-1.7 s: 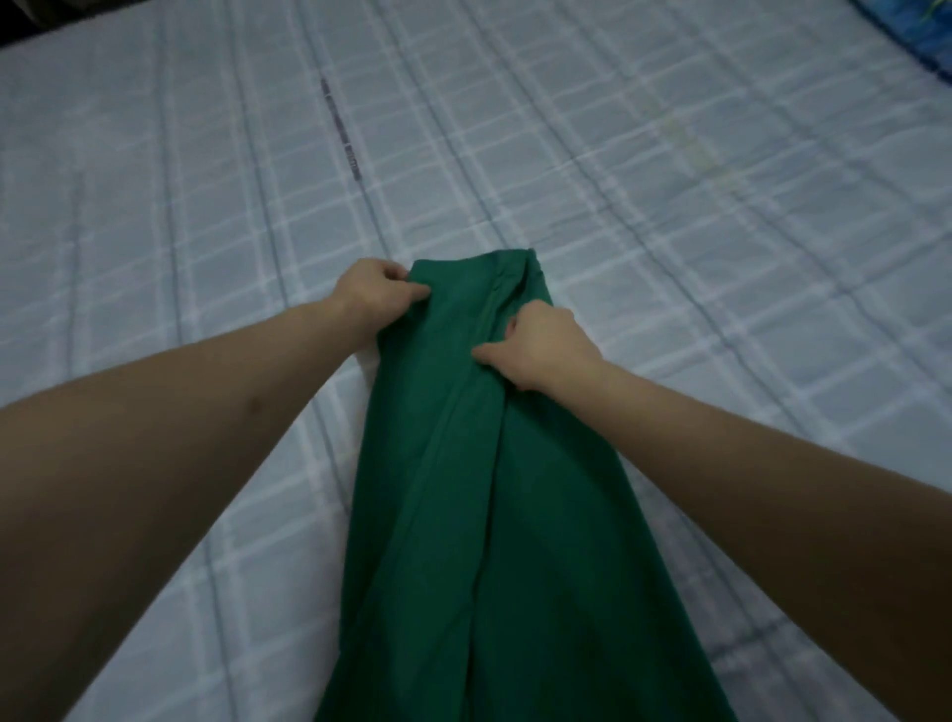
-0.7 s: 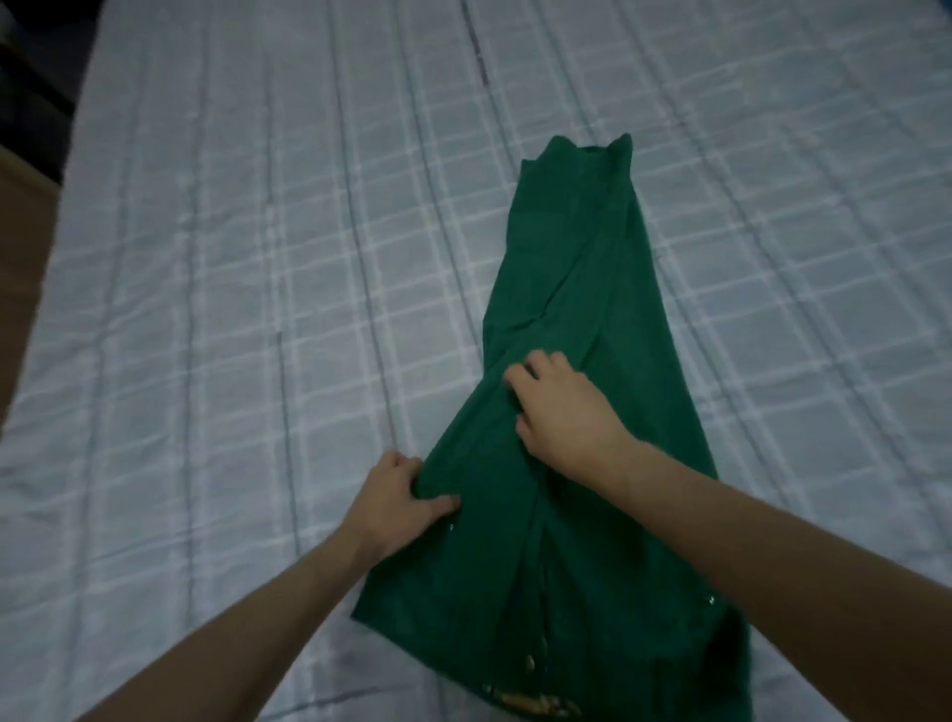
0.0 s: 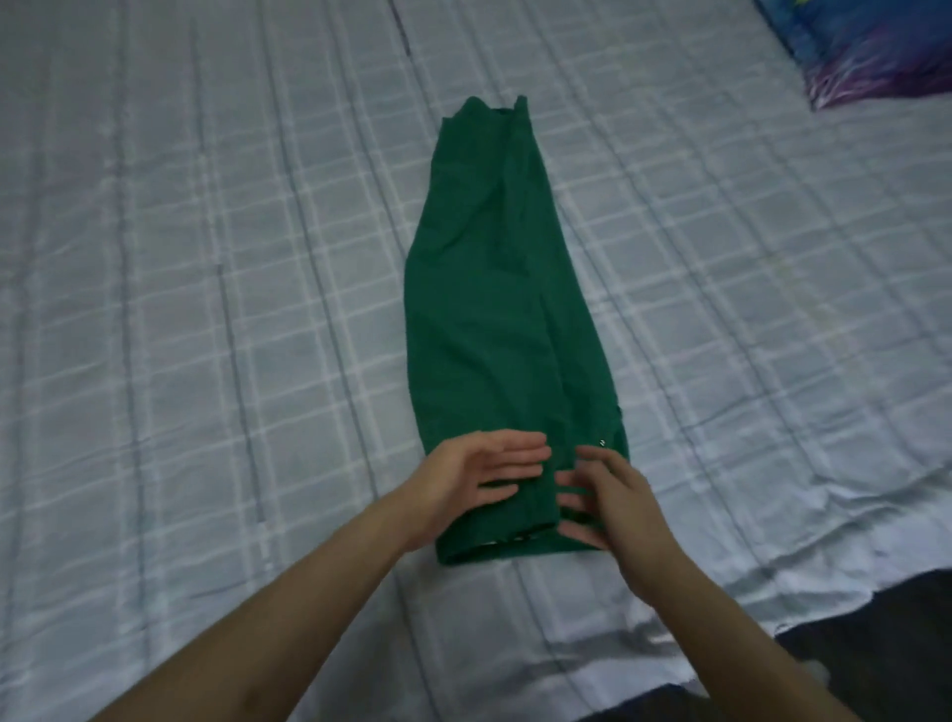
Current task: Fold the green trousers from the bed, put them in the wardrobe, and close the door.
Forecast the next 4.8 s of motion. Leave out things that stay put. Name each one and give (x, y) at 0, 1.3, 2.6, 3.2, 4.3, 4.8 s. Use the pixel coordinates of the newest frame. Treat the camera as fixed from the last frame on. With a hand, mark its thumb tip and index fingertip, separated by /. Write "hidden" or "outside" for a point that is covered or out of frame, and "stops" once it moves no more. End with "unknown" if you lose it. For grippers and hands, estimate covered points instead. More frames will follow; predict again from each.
green trousers: (503, 342) (507, 342) (547, 172) hidden hidden outside
left hand: (509, 451)/(543, 448) (485, 514)/(462, 482) (403, 262)/(411, 261) unknown
right hand: (570, 466)/(567, 454) (539, 459)/(510, 461) (650, 277)/(657, 289) unknown

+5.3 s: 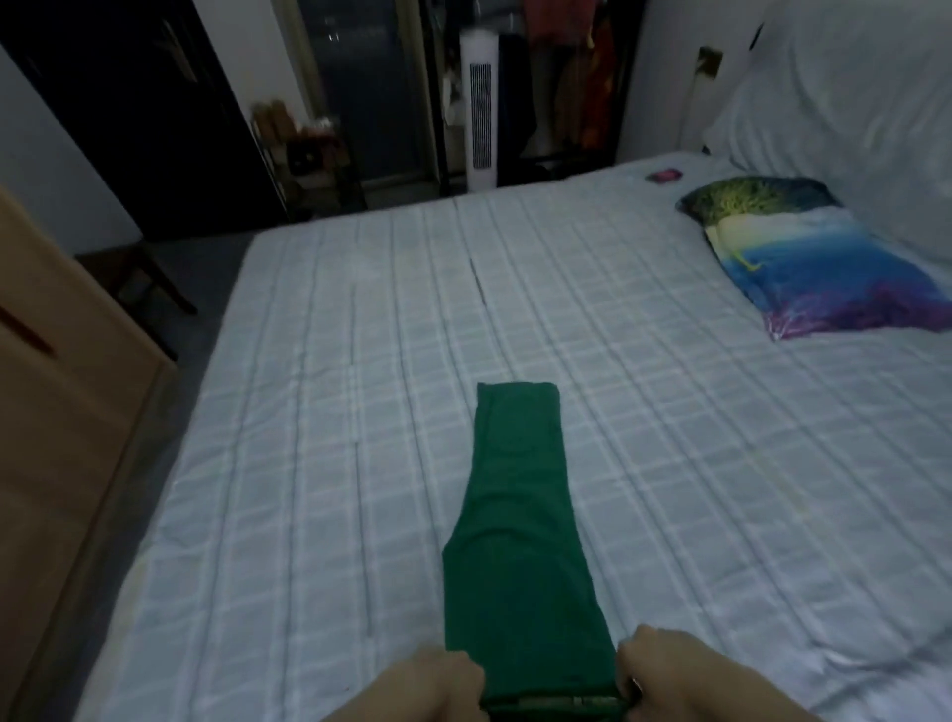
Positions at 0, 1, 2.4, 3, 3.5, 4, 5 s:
green trousers: (524, 551) (518, 497) (515, 505) (519, 521) (523, 547) (526, 556) (522, 537)
right hand: (634, 691)/(635, 684) (547, 421)/(543, 422) (530, 450)/(533, 429) (562, 477)/(551, 453) (555, 605)/(552, 581) (546, 534)/(551, 498) (565, 519)/(554, 501)

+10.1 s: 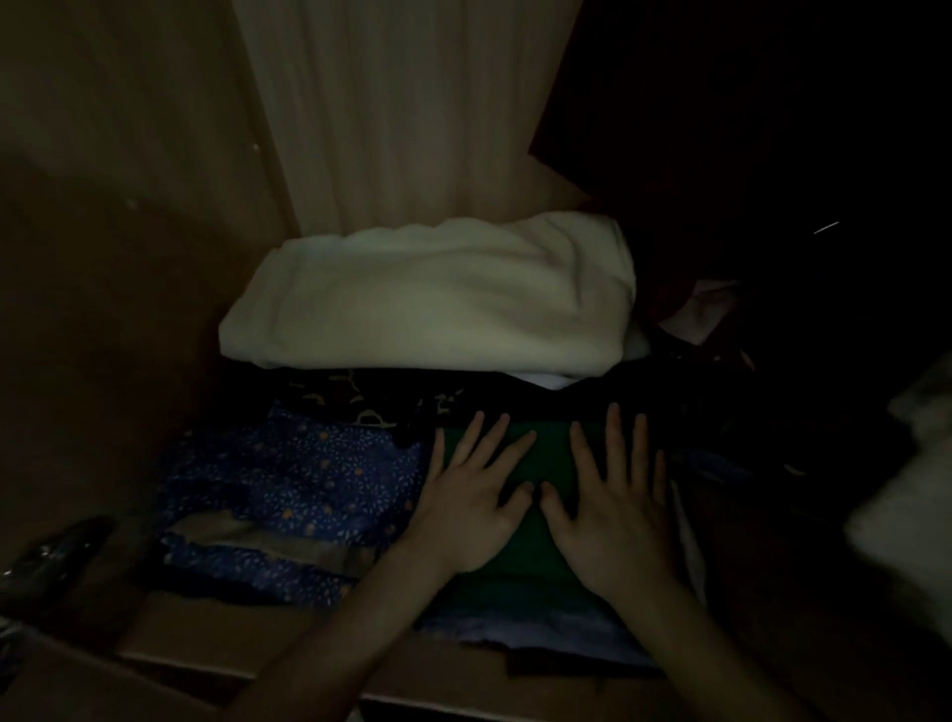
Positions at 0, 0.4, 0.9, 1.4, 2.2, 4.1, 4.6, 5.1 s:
green trousers: (535, 521) (553, 523) (566, 582) (566, 582) (566, 582) (566, 582) hidden hidden
left wooden wardrobe door: outside outside outside outside outside (168, 89) (165, 9) (214, 167)
left hand: (530, 482)/(530, 429) (526, 540)/(520, 466) outside/(404, 721) unknown
right hand: (546, 485)/(577, 422) (557, 531)/(598, 456) outside/(565, 706) unknown

